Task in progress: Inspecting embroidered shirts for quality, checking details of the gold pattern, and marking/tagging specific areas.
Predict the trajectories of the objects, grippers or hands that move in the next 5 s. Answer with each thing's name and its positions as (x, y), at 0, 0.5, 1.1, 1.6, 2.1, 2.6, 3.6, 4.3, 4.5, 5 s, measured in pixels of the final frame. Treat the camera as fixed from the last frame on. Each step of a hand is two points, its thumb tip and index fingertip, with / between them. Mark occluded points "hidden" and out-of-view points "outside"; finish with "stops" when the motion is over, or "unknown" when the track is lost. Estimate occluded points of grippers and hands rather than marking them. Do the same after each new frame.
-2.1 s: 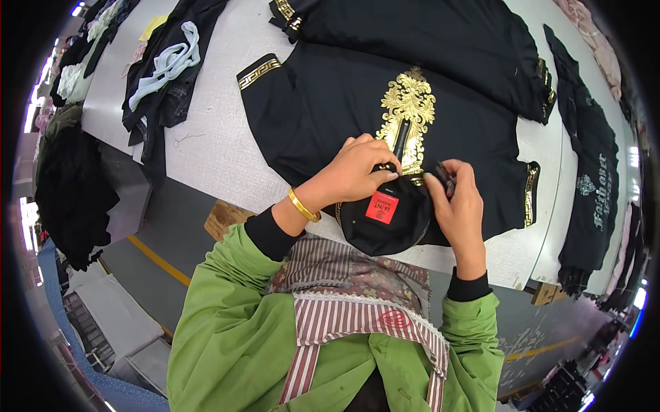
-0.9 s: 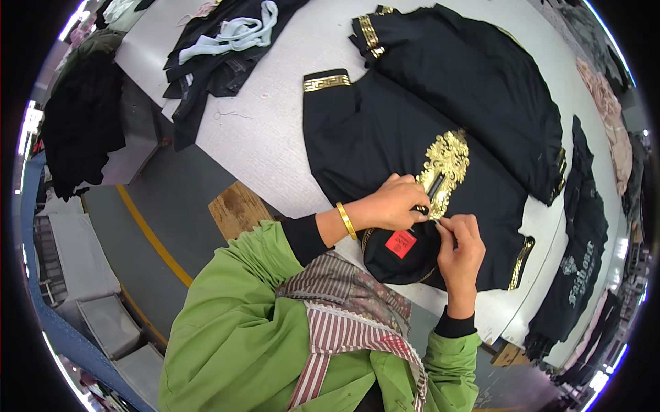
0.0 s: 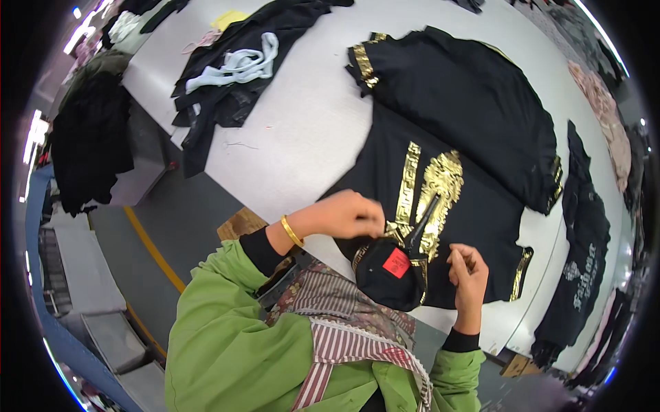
black polo shirt with gold pattern: (433, 201) (435, 201) (417, 199) (410, 201) (408, 194) (407, 199) (310, 144) stops
black polo shirt with gold pattern: (466, 105) (466, 105) (466, 105) (466, 105) (466, 105) (466, 105) (467, 101) (451, 152) (449, 159) (447, 169)
small thread snips: (464, 265) (459, 204) (441, 168) (434, 171) (436, 154) (425, 167) (513, 193) (527, 222) (509, 150) (506, 185)
left hand: (377, 238)/(374, 237) (410, 169)/(404, 168) (374, 154)/(372, 140) (390, 162)/(389, 136) (375, 151)/(377, 128) (373, 155)/(376, 132) (363, 74)/(365, 65) (406, 119)/(404, 118) (452, 107)/(447, 95) (428, 130)/(433, 126)
right hand: (454, 255)/(452, 249) (445, 195)/(445, 190) (419, 167)/(419, 166) (419, 164)/(418, 161) (418, 154)/(416, 154) (408, 163)/(409, 165) (501, 187)/(506, 181) (513, 215)/(518, 218) (501, 145)/(508, 145) (495, 178)/(492, 180)

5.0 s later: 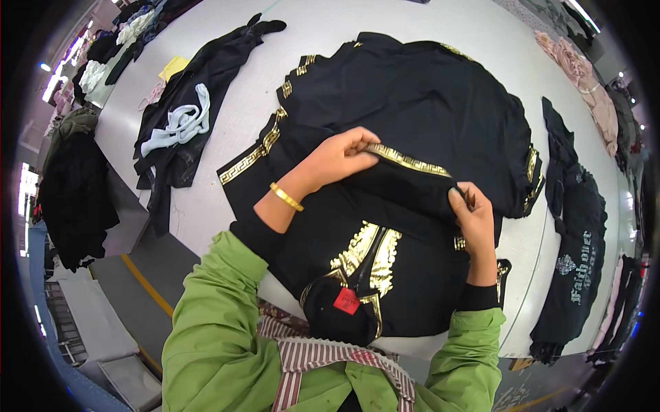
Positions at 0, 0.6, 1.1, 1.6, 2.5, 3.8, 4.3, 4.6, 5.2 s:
black polo shirt with gold pattern: (397, 191) (378, 243) (372, 254) (377, 252) (375, 247) (393, 223) (383, 236) (378, 234) (369, 249)
small thread snips: (464, 199) (433, 315) (406, 327) (417, 310) (416, 304) (440, 248) (444, 264) (438, 279) (423, 313)
left hand: (363, 157)/(369, 151) (316, 296)/(326, 291) (309, 306)/(314, 291) (329, 293)/(335, 280) (345, 277)/(348, 270) (363, 238)/(353, 229) (331, 259)/(327, 258) (331, 271)/(327, 269) (313, 319)/(313, 321)
right hand: (449, 194)/(448, 195) (423, 309)/(421, 298) (388, 329)/(387, 321) (396, 311)/(396, 307) (397, 298)/(394, 303) (426, 243)/(415, 242) (434, 260)/(426, 259) (435, 272)/(428, 270) (408, 309)/(403, 306)

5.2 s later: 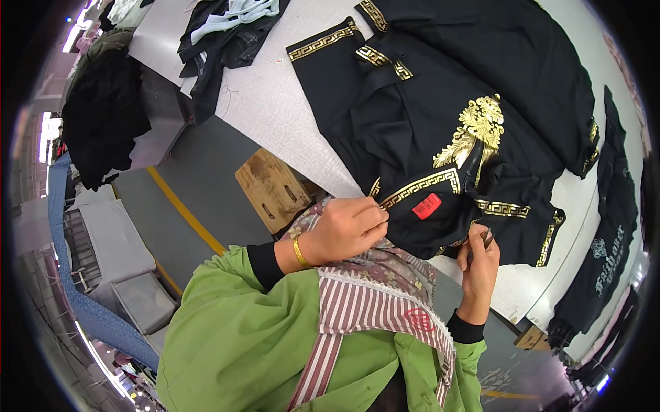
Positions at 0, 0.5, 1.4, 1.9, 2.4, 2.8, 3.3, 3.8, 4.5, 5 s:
black polo shirt with gold pattern: (454, 149) (456, 148) (456, 148) (454, 149) (457, 143) stops
small thread snips: (486, 239) (480, 221) (463, 244) (467, 258) (479, 231) (498, 211) (494, 216) (491, 229) (462, 186) (441, 177)
left hand: (378, 219)/(380, 220) (372, 227)/(374, 220) (380, 201)/(396, 179) (382, 171)/(395, 170) (401, 146)/(414, 149) (405, 131)/(426, 140) (395, 152)/(403, 151) (403, 178)/(414, 162) (405, 156)/(403, 157) (410, 163)/(412, 162)
right hand: (473, 231)/(467, 228) (468, 217)/(485, 207) (457, 238)/(468, 227) (457, 246)/(464, 239) (463, 217)/(460, 214) (490, 199)/(484, 199) (486, 207)/(481, 203) (473, 210)/(478, 200) (449, 186)/(454, 175) (441, 184)/(446, 173)

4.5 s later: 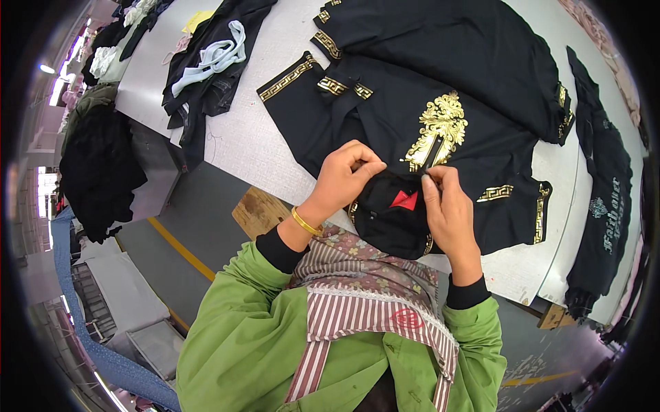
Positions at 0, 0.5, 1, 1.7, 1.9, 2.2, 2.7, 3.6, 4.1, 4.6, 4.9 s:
black polo shirt with gold pattern: (425, 144) (426, 142) (427, 141) (429, 146) (428, 146) (428, 146) (429, 150) (435, 159) stops
small thread snips: (434, 183) (413, 179) (401, 177) (482, 200) (474, 211) (458, 215) (443, 265) (566, 241) (495, 188) (482, 165) (499, 182)
left hand: (377, 168)/(375, 170) (381, 173)/(382, 172) (383, 177)/(385, 177) (296, 203)/(285, 203) (339, 178)/(347, 175) (370, 186)/(379, 176) (350, 219)/(355, 221) (436, 246)/(449, 243) (416, 169)/(420, 165) (444, 187)/(449, 184) (470, 157)/(476, 150)
right hand: (422, 187)/(424, 175) (415, 186)/(416, 175) (405, 186)/(403, 175) (474, 202)/(475, 194) (465, 212)/(463, 208) (446, 225)/(446, 223) (440, 252)/(441, 257) (556, 227)/(558, 227) (481, 186)/(481, 185) (478, 159)/(482, 158) (488, 177)/(488, 172)

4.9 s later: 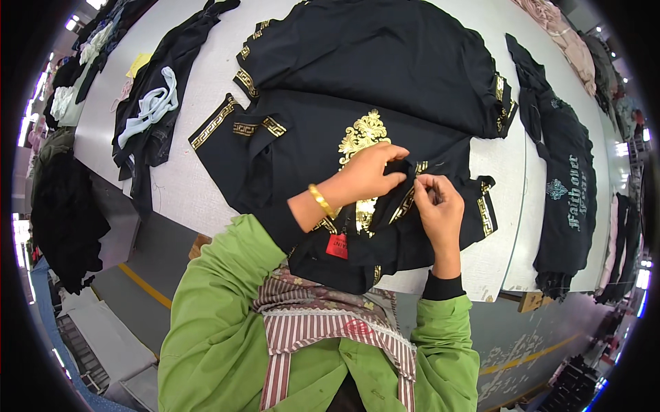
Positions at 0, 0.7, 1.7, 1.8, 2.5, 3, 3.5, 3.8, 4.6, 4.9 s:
small thread snips: (431, 193) (441, 195) (436, 179) (432, 176) (446, 209) (410, 221) (414, 149) (419, 150) (395, 169) (393, 163)
left hand: (396, 173)/(403, 165) (413, 173)/(421, 165) (414, 161)/(420, 149) (411, 162)/(419, 150) (376, 167)/(386, 154) (338, 179)/(348, 168) (367, 172)/(376, 160) (376, 159)/(380, 152) (371, 154)/(373, 153) (370, 153)/(371, 152)
right hand: (418, 190)/(418, 184) (434, 181)/(438, 172) (436, 180)/(444, 170) (432, 180)/(438, 169) (436, 200)/(444, 194) (402, 225)/(409, 211) (402, 159)/(399, 148) (406, 152)/(402, 148) (391, 171)/(393, 165) (390, 169)/(392, 163)

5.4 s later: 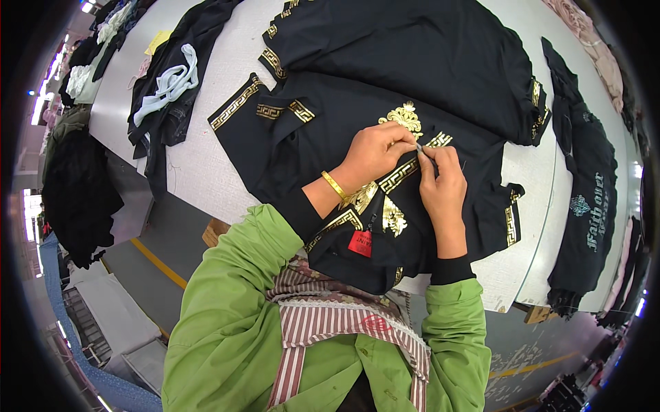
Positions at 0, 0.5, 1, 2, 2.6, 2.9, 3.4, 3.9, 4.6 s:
small thread snips: (425, 152) (425, 152) (498, 227) (476, 230) (463, 218) (426, 165) (371, 139) (380, 121) (367, 149)
left hand: (406, 144)/(405, 144) (362, 140)/(363, 146) (217, 177)/(214, 180) (313, 140)/(312, 125) (319, 206)/(321, 208) (347, 134)/(339, 130) (328, 141)/(337, 134) (305, 129)/(313, 114) (297, 144)/(304, 130)
right hand: (425, 159)/(429, 152) (418, 149)/(432, 145) (488, 228)/(484, 224) (466, 219)/(466, 214) (444, 211)/(444, 210) (405, 162)/(406, 160) (355, 141)/(357, 132) (356, 128)/(354, 119) (351, 153)/(348, 148)

